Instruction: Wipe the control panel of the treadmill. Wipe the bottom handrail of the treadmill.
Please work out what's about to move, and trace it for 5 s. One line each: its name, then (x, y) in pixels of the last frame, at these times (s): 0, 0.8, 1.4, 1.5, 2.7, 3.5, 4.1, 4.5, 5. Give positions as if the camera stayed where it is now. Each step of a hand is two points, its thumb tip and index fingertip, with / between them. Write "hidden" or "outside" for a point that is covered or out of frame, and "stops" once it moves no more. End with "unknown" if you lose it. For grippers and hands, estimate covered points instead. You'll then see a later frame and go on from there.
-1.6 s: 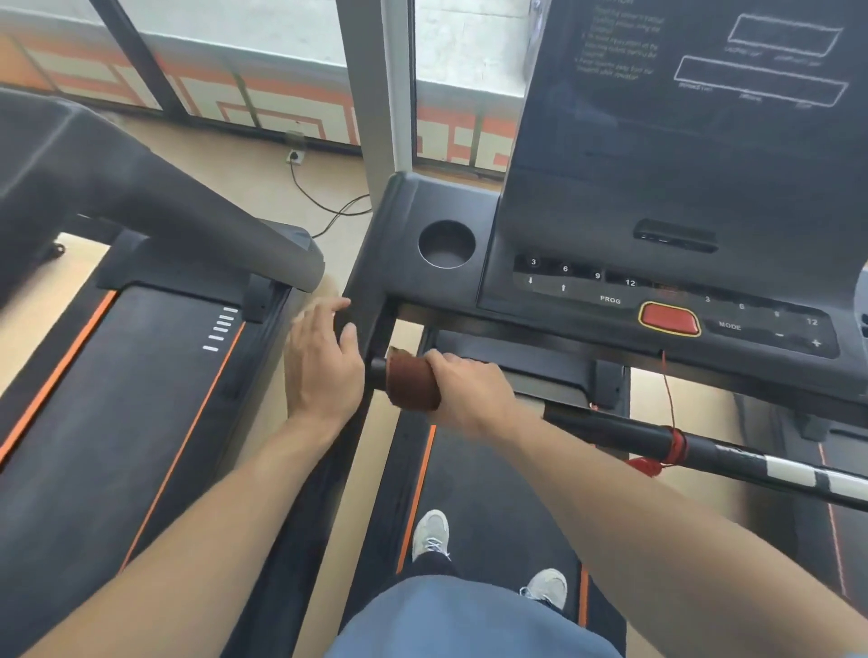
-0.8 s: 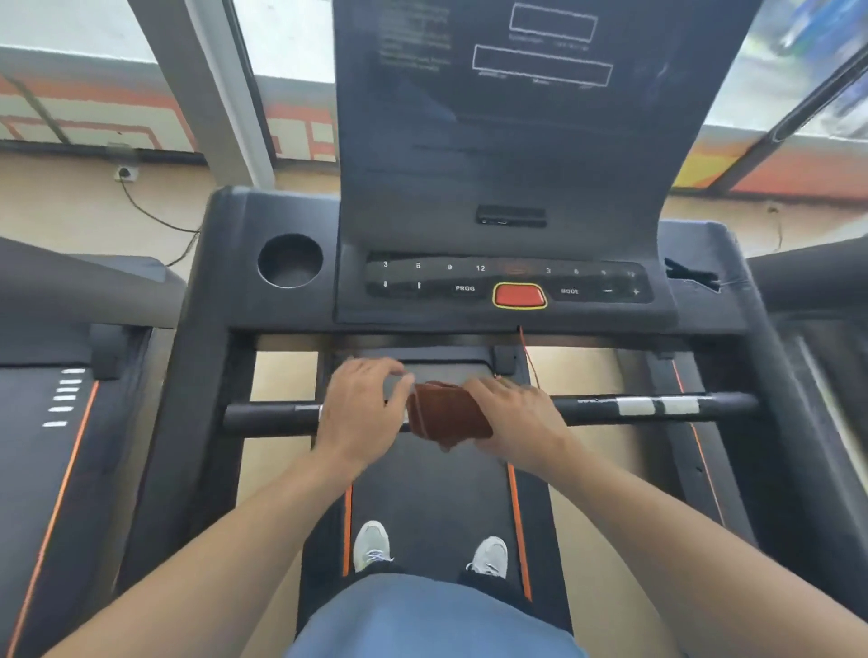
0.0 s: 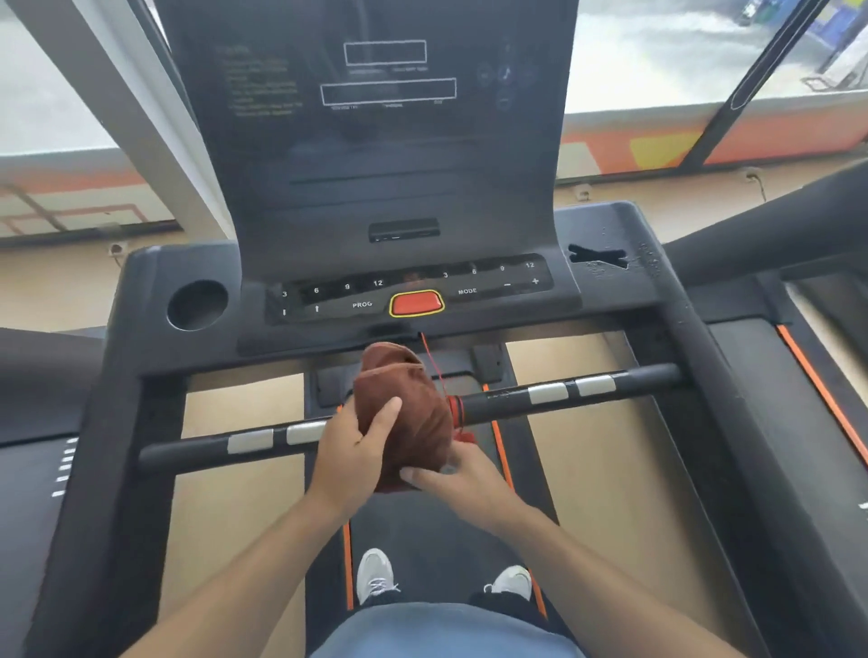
brown cleaning cloth: (404, 414) (516, 398) (496, 410) (541, 403) (620, 384) (756, 350) (834, 442) (780, 414) (642, 328)
left hand: (393, 398)/(401, 397) (464, 395)/(464, 382) (453, 402)/(458, 363) (453, 402)/(459, 365) (560, 379)/(556, 369) (742, 327)/(740, 324) (694, 385)/(711, 326) (705, 425)/(678, 397) (610, 344)/(622, 318)
right hand: (404, 472)/(407, 459) (538, 425)/(527, 352) (498, 432)/(501, 394) (544, 419)/(548, 388) (647, 403)/(615, 361) (796, 441)/(757, 383) (790, 402)/(786, 380) (812, 408)/(801, 389) (632, 319)/(692, 287)

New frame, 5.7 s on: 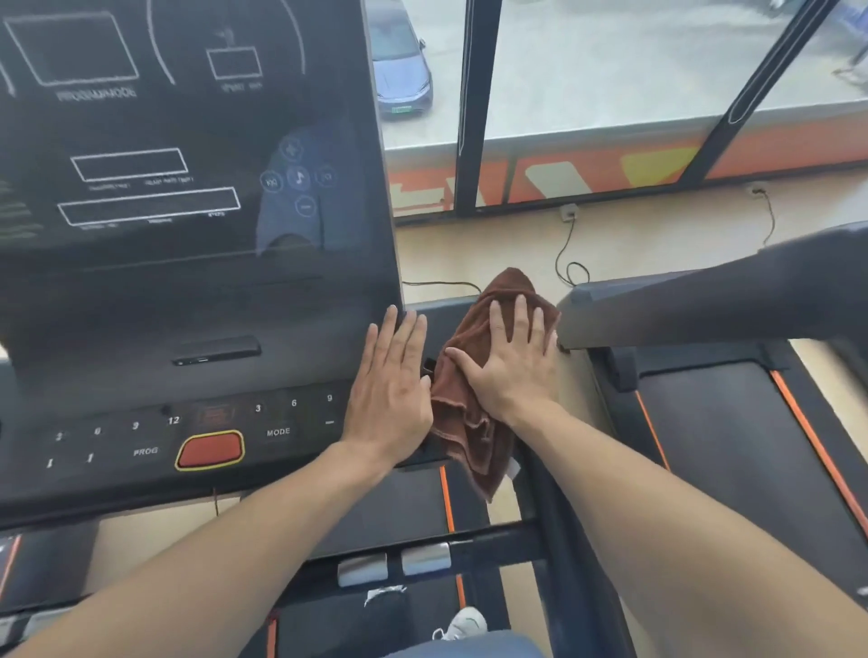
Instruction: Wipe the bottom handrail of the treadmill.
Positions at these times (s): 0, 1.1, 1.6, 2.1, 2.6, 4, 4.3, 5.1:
brown cleaning cloth: (481, 380) (492, 395) (562, 561) outside (547, 529) (503, 395) (525, 497) outside
left hand: (425, 376)/(417, 313) (427, 433)/(458, 386) (537, 646)/(557, 593) outside (470, 545)/(501, 522) (471, 412)/(459, 369) (471, 579)/(485, 550) outside
right hand: (453, 343)/(500, 299) (481, 422)/(497, 371) (584, 591)/(608, 567) outside (523, 539)/(540, 478) (497, 406)/(493, 362) (524, 552)/(520, 494) outside

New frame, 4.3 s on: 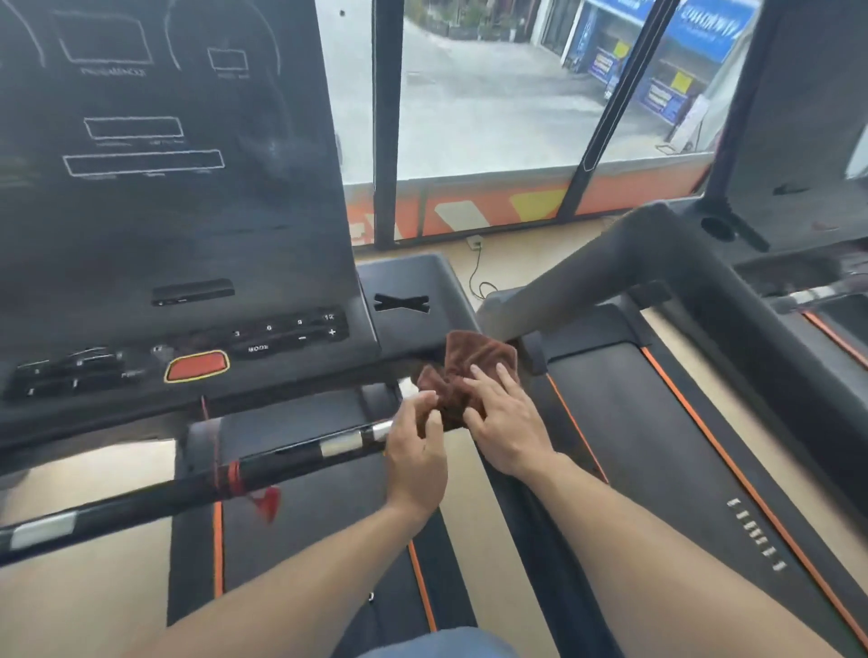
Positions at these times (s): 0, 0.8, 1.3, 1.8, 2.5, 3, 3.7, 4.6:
brown cleaning cloth: (464, 373) (570, 618) (562, 615) (529, 552) (481, 447) (555, 603) outside (558, 586)
left hand: (432, 414)/(440, 399) (543, 634)/(553, 623) (544, 559)/(561, 571) (470, 566)/(457, 556) (452, 555)/(445, 552) outside outside (494, 519)/(492, 520)
right hand: (468, 408)/(460, 377) (551, 655)/(604, 548) (562, 547)/(567, 504) (516, 536)/(571, 474) (469, 438)/(518, 370) (545, 609)/(596, 520) outside (532, 561)/(577, 507)

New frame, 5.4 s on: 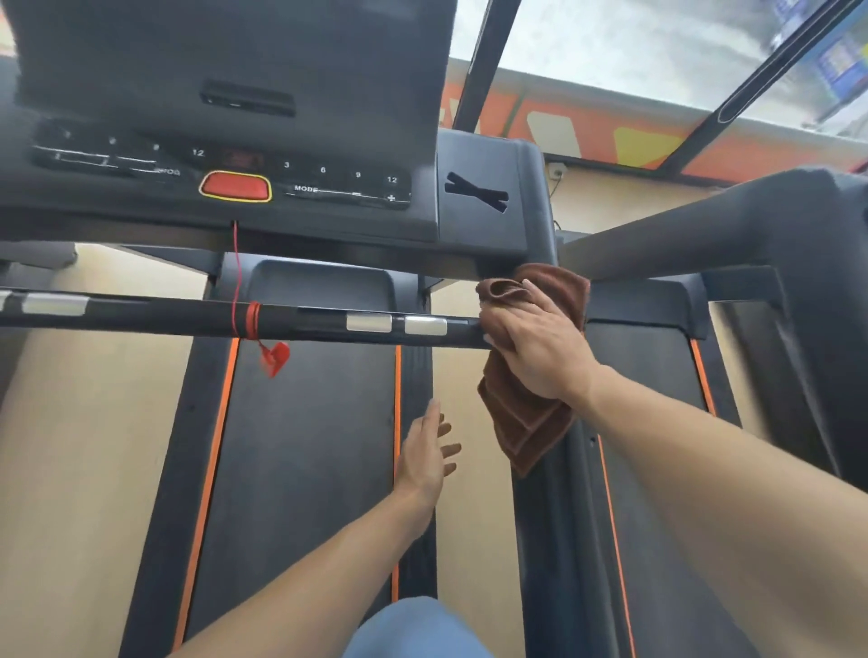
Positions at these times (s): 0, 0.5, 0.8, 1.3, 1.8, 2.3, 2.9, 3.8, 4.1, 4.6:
brown cleaning cloth: (529, 373) (526, 395) (519, 581) outside outside outside outside outside outside (842, 339)
left hand: (436, 401)/(447, 414) (410, 475)/(429, 484) (451, 565)/(464, 565) outside outside outside outside outside outside outside/(844, 300)
right hand: (493, 331)/(485, 317) (496, 405)/(481, 358) (495, 596)/(515, 582) outside outside outside outside outside outside (831, 304)/outside

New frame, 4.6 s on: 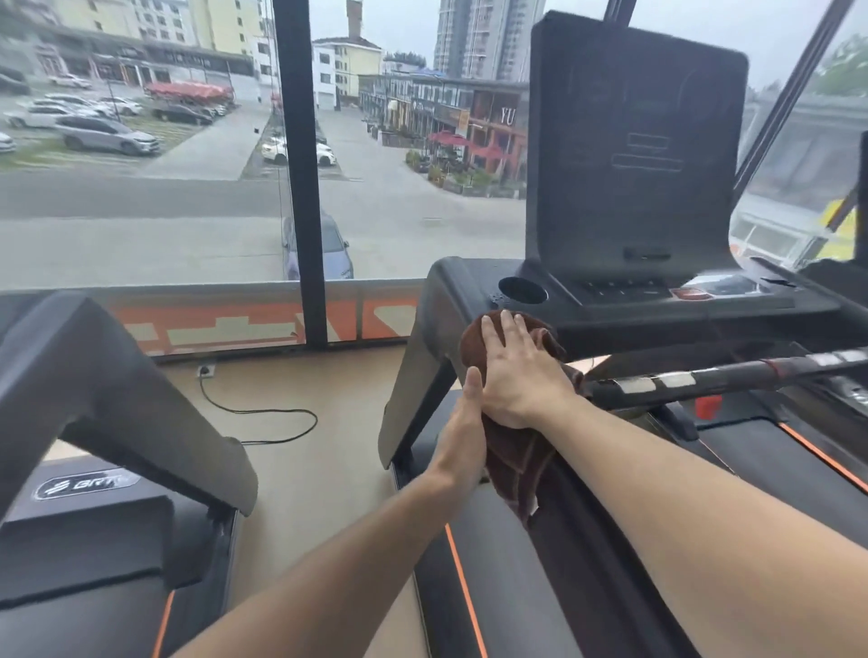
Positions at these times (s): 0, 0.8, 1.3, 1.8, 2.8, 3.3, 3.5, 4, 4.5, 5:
brown cleaning cloth: (513, 414) (513, 370) (599, 592) outside outside (638, 650) (636, 628) (674, 547) (860, 442) (783, 406)
left hand: (481, 361)/(489, 366) (526, 437)/(513, 424) outside unknown
right hand: (466, 373)/(491, 312) (477, 377)/(495, 311) (588, 606)/(606, 467) outside outside outside/(606, 547) (609, 616)/(609, 544) (667, 494)/(641, 502) (846, 395)/(813, 398) (765, 372)/(744, 375)

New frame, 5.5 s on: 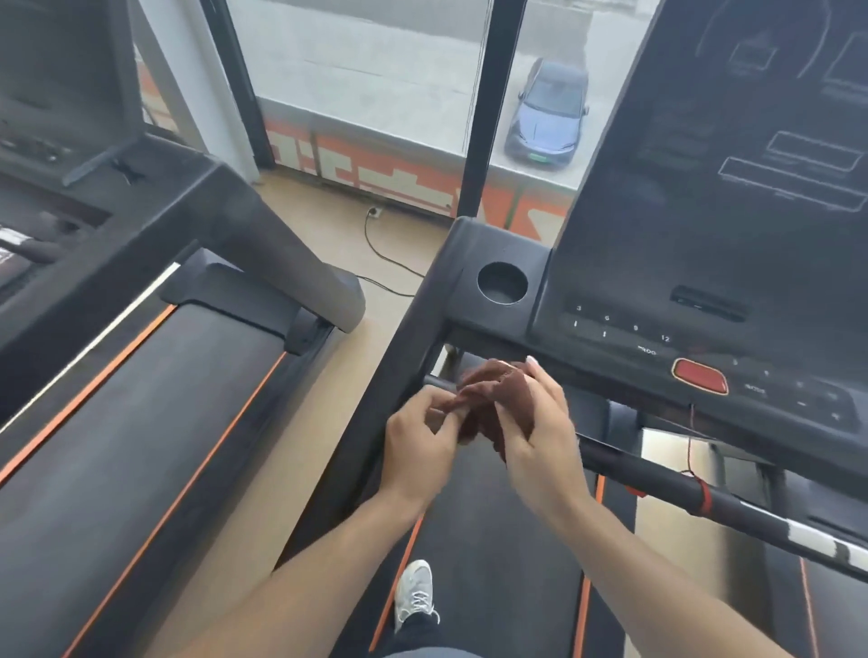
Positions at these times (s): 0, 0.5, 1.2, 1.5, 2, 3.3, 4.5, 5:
brown cleaning cloth: (494, 400) (444, 400) (503, 428) (511, 435) (452, 414) (626, 478) (438, 409) (567, 453)
left hand: (458, 407)/(458, 409) (415, 426)/(402, 390) (489, 413)/(465, 417) (493, 422)/(497, 428) (425, 420)/(410, 381) (628, 516)/(627, 450) (438, 427)/(433, 435) (544, 470)/(552, 476)
right hand: (503, 402)/(480, 385) (427, 414)/(451, 386) (507, 415)/(495, 392) (545, 388)/(525, 388) (438, 429)/(452, 373) (619, 483)/(621, 453) (442, 423)/(447, 362) (582, 474)/(565, 409)

